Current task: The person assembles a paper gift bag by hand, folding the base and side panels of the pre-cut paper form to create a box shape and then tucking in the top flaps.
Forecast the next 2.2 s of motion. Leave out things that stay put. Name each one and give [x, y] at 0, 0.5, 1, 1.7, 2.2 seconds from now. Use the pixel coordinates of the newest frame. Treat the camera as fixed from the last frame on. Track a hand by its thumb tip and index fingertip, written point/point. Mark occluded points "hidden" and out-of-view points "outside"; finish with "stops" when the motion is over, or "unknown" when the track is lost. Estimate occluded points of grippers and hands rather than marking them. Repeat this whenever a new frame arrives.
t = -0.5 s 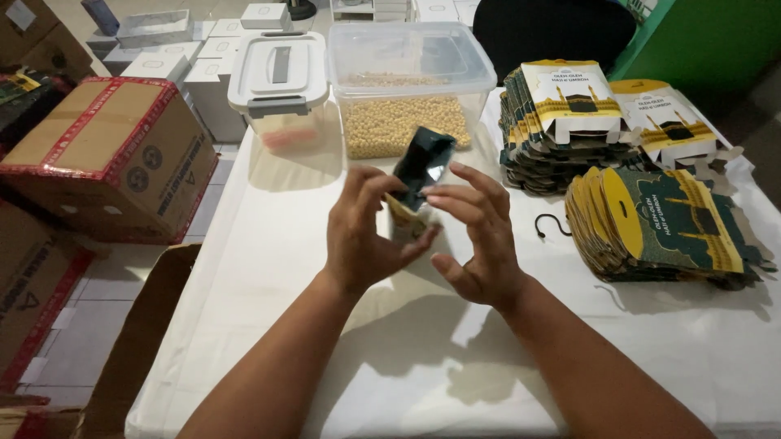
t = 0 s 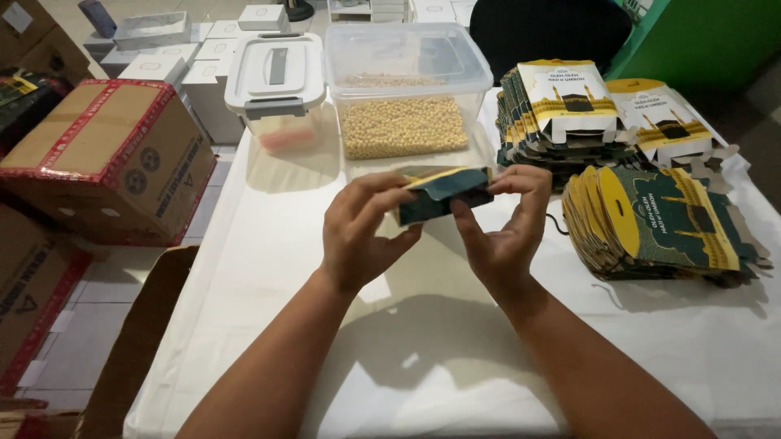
right hand: [452, 201]/[494, 195] [467, 184]/[489, 183] [458, 186]/[494, 191] [475, 195]/[467, 187] [433, 207]/[443, 197]

